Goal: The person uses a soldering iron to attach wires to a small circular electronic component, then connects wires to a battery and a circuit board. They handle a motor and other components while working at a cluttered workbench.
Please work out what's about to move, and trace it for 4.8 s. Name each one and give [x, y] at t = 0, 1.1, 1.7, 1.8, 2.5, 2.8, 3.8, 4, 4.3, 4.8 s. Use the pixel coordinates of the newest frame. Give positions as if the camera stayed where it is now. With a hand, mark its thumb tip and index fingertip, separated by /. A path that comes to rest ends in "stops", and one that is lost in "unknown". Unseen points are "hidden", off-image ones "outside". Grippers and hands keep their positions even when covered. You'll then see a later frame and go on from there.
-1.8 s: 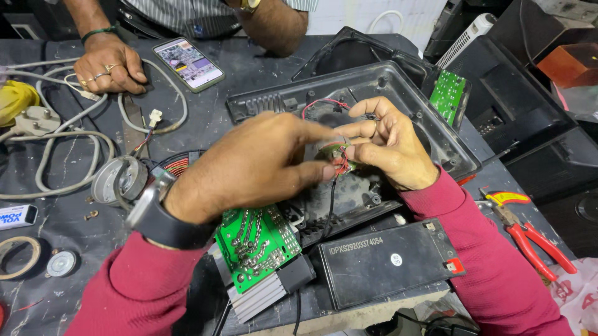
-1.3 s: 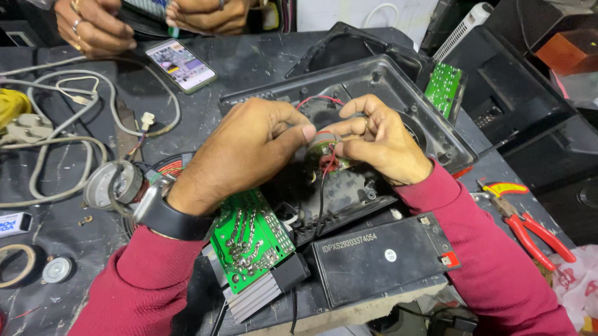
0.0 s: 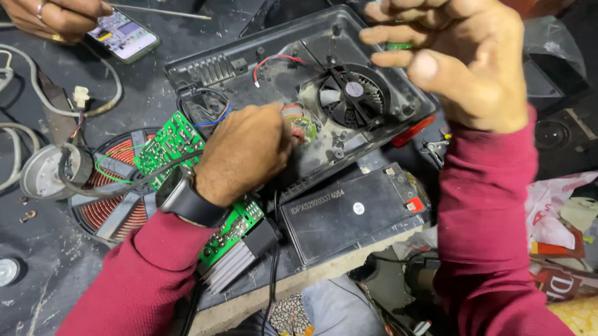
small round motor with green circuit board: [298, 124] [285, 84] [190, 247] [279, 327] [348, 261] [345, 266] [342, 255] stops
black OKAYA battery: [353, 215] [410, 207] [304, 125] [274, 115] [278, 126] stops
left hand: [288, 137]/[275, 131] [279, 119]/[252, 113] outside/[138, 323] outside [338, 278]/[324, 295] [334, 276]/[321, 271] [324, 263]/[317, 258] [321, 260]/[316, 254] [323, 252]/[318, 247] [320, 256]/[320, 245]
right hand: [412, 65]/outside [413, 263]/[442, 170] [283, 113]/[295, 69] [265, 127]/[292, 77] [383, 243]/[386, 215] [352, 272]/[352, 240] [355, 257]/[343, 221] stops

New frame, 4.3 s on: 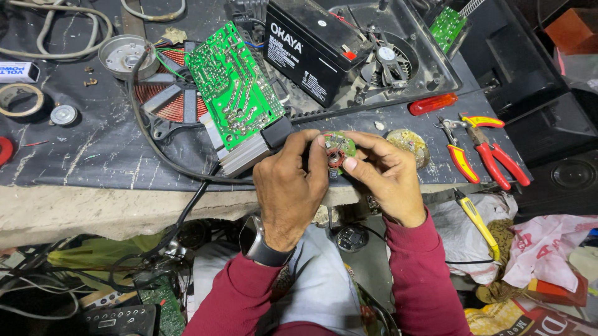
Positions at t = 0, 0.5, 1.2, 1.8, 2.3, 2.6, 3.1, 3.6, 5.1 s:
small round motor with green circuit board: [336, 151] [334, 151] [330, 149] [333, 153] [340, 156] [338, 160] [336, 160] [332, 162] [337, 180]
left hand: [320, 137]/[317, 137] [316, 136]/[319, 130] [308, 139]/[310, 126] [318, 148]/[318, 129] [336, 150]/[326, 133] [333, 153]/[324, 134] [325, 168]/[317, 157] [321, 176]/[308, 165] [314, 187]/[308, 170]
right hand: [346, 161]/[342, 134] [345, 162]/[342, 133] [352, 150]/[343, 131] [345, 170]/[352, 148] [358, 170]/[358, 171] [360, 182]/[371, 169] [350, 186]/[358, 179] [347, 192]/[359, 183] [345, 211]/[367, 208]

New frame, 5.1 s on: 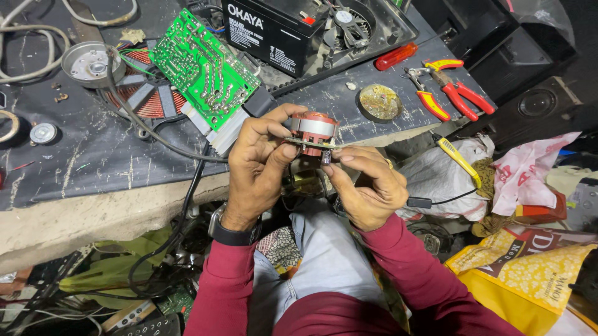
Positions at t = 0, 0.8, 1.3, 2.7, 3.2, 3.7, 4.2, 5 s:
small round motor with green circuit board: [313, 135] [312, 121] [317, 119] [321, 130] [318, 125] stops
left hand: [293, 145]/[284, 131] [295, 134]/[290, 123] [305, 128]/[300, 118] [304, 121]/[306, 111] [300, 121]/[304, 108] [292, 117]/[299, 105] [286, 117]/[298, 104] [297, 122]/[301, 104]
right hand: [326, 165]/[345, 156] [330, 144]/[337, 134] [337, 127]/[353, 106] [339, 124]/[337, 119] stops

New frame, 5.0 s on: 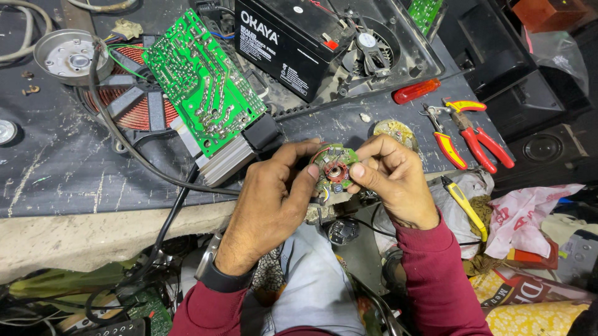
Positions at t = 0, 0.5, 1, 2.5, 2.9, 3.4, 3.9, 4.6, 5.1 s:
yellow soldering iron: [466, 206] [466, 206] [466, 206] [466, 206] [466, 206] [466, 206] [471, 204] [522, 207] [507, 188]
left hand: [315, 166]/[320, 144] [316, 169]/[316, 148] [321, 165]/[309, 156] [307, 155]/[311, 150] [309, 151]/[310, 150] [315, 154]/[315, 155] [318, 155]/[318, 157] [316, 155]/[315, 153] [314, 154]/[313, 151]
right hand: [356, 167]/[357, 160] [356, 166]/[357, 162] [356, 169]/[357, 162] [355, 167]/[355, 161] [355, 169]/[355, 163] [422, 213]/[408, 215] [487, 205]/[468, 199] [519, 203]/[506, 206] [496, 176]/[481, 182]

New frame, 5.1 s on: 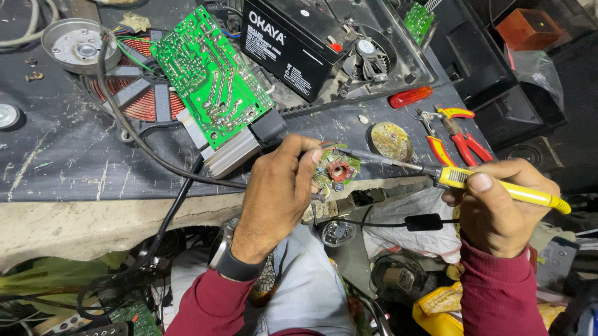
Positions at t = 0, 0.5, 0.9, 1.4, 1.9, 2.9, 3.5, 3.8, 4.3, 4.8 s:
small round motor with green circuit board: [336, 168] [336, 168] [336, 166] [339, 167] [341, 170] [340, 171] [333, 170] [330, 156] [321, 152] [308, 156]
yellow soldering iron: [495, 188] [499, 190] [499, 191] [563, 244] [486, 233] [471, 229] stops
left hand: [318, 150]/[316, 148] [318, 150]/[315, 148] [314, 147]/[314, 149] [306, 154]/[301, 143] [317, 152]/[304, 146] [354, 193]/[326, 150] [348, 187]/[321, 150] [346, 172]/[318, 138] [334, 176]/[308, 142] [329, 181]/[304, 161]
right hand: [486, 175]/[472, 182] [478, 178]/[478, 178] [478, 181]/[476, 183] [570, 238]/[554, 244] [491, 222]/[484, 226] [434, 181]/[455, 110] [430, 178]/[452, 103] [422, 226]/[429, 222] [334, 293]/[341, 296] [330, 288]/[337, 291]

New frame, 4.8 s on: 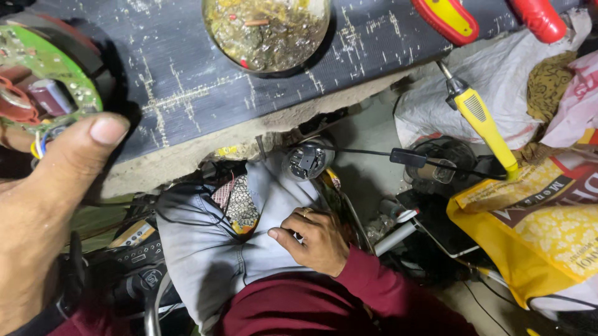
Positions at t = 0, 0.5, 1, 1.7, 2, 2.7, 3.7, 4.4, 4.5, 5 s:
small round motor with green circuit board: [37, 79] [82, 107] [107, 128] [103, 133] [110, 132] [41, 52] [73, 75] [105, 80] [87, 86] [79, 91]
small dark cylindrical capacitor: hidden hidden hidden hidden hidden hidden [226, 123] outside [169, 10] [182, 31]
left hand: [115, 127]/[80, 84] [146, 143]/[105, 100] [166, 144]/[126, 107] [173, 141]/[133, 102] [173, 145]/[133, 106] [116, 87]/outside [125, 124]/outside [141, 120]/outside [140, 132]/outside [138, 143]/outside
right hand: [271, 233]/[285, 233] [388, 159]/[393, 151] [370, 139]/[367, 122] [393, 118]/[391, 118] [363, 106]/[360, 98] [362, 65]/[365, 44] [240, 117]/[238, 92] outside [188, 2]/outside [198, 37]/[197, 9]

